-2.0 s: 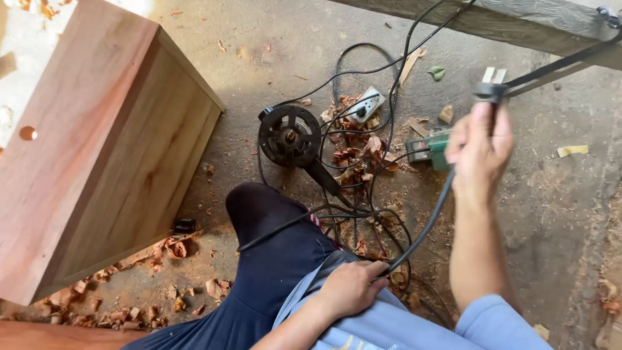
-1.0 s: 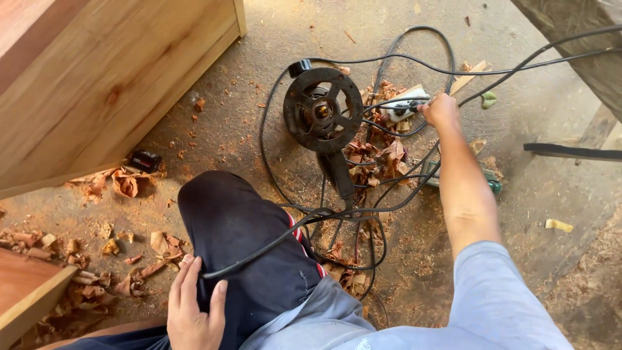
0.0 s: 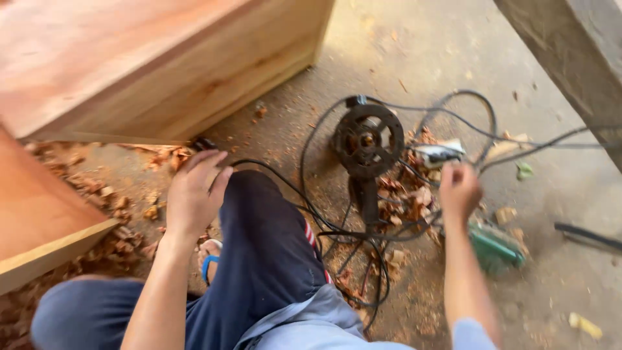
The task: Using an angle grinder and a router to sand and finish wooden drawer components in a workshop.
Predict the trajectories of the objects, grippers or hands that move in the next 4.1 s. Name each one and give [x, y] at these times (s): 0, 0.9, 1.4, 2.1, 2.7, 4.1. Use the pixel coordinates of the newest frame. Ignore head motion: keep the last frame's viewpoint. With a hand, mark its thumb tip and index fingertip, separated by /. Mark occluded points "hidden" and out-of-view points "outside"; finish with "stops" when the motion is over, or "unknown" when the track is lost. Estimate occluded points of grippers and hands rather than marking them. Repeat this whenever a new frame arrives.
teal and grey electric router: [367, 142] [375, 153] [385, 145] [304, 15] [307, 24] [260, 45]
wooden drawer with finger hole: [155, 63] [250, 68] [235, 64] [159, 89] [115, 78] [115, 78]
left hand: [229, 169]/[223, 151] [164, 37]/[143, 70] [182, 71]/[169, 117] outside outside outside
right hand: [441, 169]/[447, 170] [369, 200]/[371, 204] [376, 204]/[373, 213] [368, 126]/[396, 101] [336, 133]/[343, 105] [301, 135]/[312, 107]

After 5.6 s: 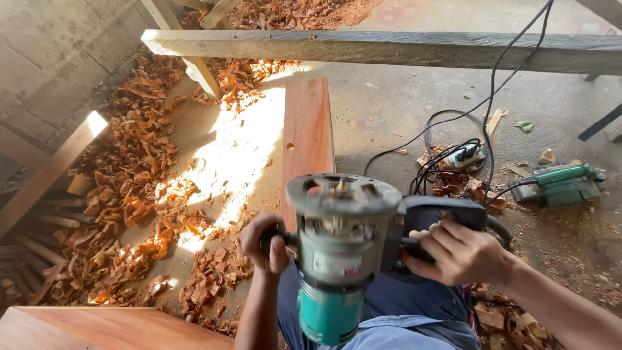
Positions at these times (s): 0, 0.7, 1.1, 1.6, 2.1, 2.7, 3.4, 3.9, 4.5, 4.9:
teal and grey electric router: [340, 253] [366, 128] [353, 126] [379, 130] [392, 136] [390, 137] [388, 145] [390, 158] [402, 166] [413, 167]
wooden drawer with finger hole: [309, 141] [309, 141] [309, 141] [309, 141] [309, 141] [339, 168] [337, 173] [330, 168] [333, 167] [335, 166]
left hand: [277, 231]/[279, 214] [331, 89]/[321, 112] [478, 156]/[474, 137] [466, 148]/[462, 152] [359, 125]/[346, 110] [319, 127]/[327, 126] [320, 128]/[329, 126] [315, 128]/[317, 135] unknown
right hand: [420, 249]/[406, 249] [397, 188]/[396, 169] [414, 186]/[413, 155] [421, 170]/[428, 150] [417, 176]/[421, 161] [416, 182]/[421, 166] [412, 193]/[418, 178] [414, 211]/[422, 196] [420, 218]/[432, 192] [434, 221]/[442, 216]

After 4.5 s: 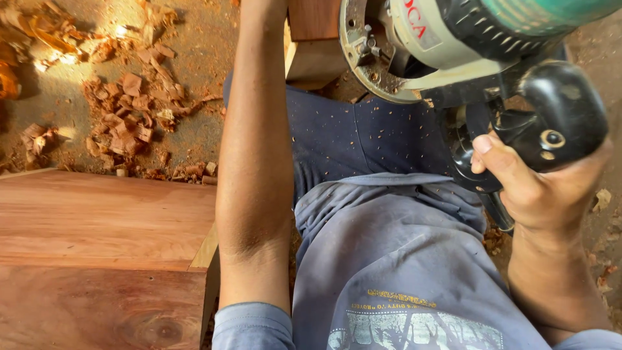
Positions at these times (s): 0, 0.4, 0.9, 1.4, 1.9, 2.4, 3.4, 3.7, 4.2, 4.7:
teal and grey electric router: [466, 34] [479, 34] [478, 45] [421, 28] outside outside outside outside outside outside
wooden drawer with finger hole: [312, 34] [312, 29] [321, 40] [320, 77] [333, 92] [329, 44] outside outside outside outside
right hand: [485, 135]/[517, 86] [501, 135]/[516, 127] [494, 137]/[534, 89] [454, 88]/[475, 38] [448, 60]/[463, 22] outside outside outside outside outside

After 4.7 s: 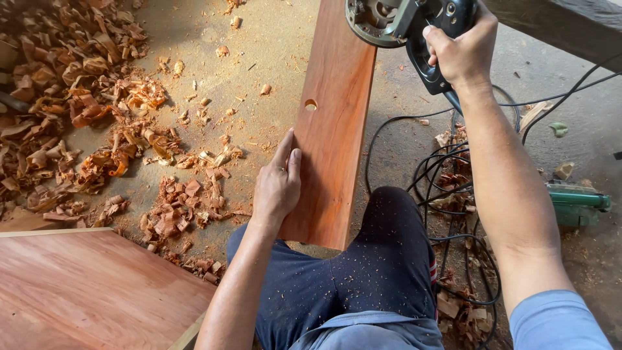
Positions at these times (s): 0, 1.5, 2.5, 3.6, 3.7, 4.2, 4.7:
teal and grey electric router: [400, 12] outside outside outside outside outside outside
wooden drawer with finger hole: [335, 115] [338, 126] [352, 129] [357, 126] [357, 126] [356, 125] [352, 125]
left hand: [297, 152]/[290, 129] [304, 160]/[294, 139] [318, 160]/[307, 138] [323, 159]/[311, 136] [323, 158]/[311, 136] [322, 158]/[311, 136] [317, 157]/[306, 135]
right hand: [431, 26]/[437, 22] [433, 20]/[432, 4] [413, 6]/outside [398, 0]/outside [399, 1]/outside [405, 3]/outside [427, 2]/outside

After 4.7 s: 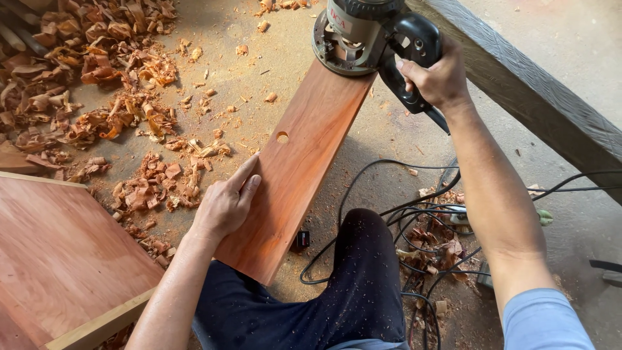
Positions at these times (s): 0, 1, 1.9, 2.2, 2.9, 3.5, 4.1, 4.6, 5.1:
teal and grey electric router: [360, 21] [400, 35] outside outside outside outside outside [297, 28] [291, 59]
wooden drawer with finger hole: [302, 156] [297, 157] [290, 163] [277, 181] [270, 187] [273, 187] [272, 180] [270, 173] [261, 189]
left hand: [256, 179]/[254, 153] [252, 178]/[250, 153] [257, 184]/[258, 166] [261, 193]/[260, 174] [255, 198]/[256, 181] [257, 196]/[259, 181] [261, 190]/[262, 174] [261, 183]/[260, 168] [237, 235]/[258, 194]
right hand: [401, 58]/[400, 49] [437, 76]/[439, 54] [341, 36]/[343, 20] [348, 49]/[353, 42] [345, 65]/[354, 50] [344, 68]/[352, 60] [338, 74]/[345, 72] [317, 99]/[322, 97] [311, 134]/[317, 130]

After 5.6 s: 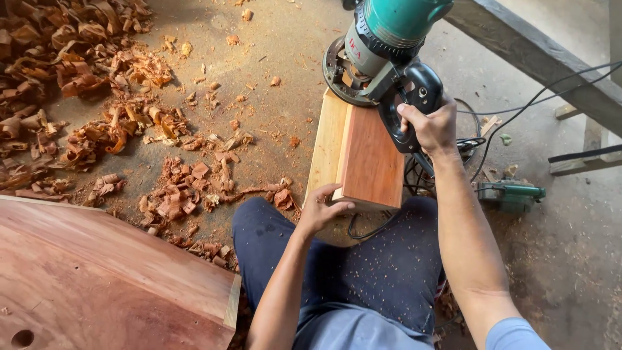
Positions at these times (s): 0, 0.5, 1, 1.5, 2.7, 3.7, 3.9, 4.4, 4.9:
teal and grey electric router: [384, 44] [379, 62] [379, 100] [373, 124] [379, 158] [394, 160] [394, 158] stops
wooden drawer with finger hole: [360, 146] [356, 146] [344, 160] [336, 156] [292, 149] [288, 153] [285, 155] [311, 155] [306, 155]
left hand: [351, 206]/[343, 188] [347, 194]/[340, 177] [342, 192]/[336, 176] [341, 170]/[336, 154] [334, 152]/[328, 134] [335, 152]/[324, 148] [332, 152]/[327, 147] [330, 155]/[325, 143] [314, 152]/[315, 141]
right hand: [401, 104]/[405, 101] [398, 125]/[404, 121] [393, 169]/[399, 145] [396, 179]/[406, 160] [393, 214]/[415, 187] [421, 207]/[425, 196] [422, 205]/[425, 194] [420, 202]/[429, 184] [427, 205]/[435, 189]

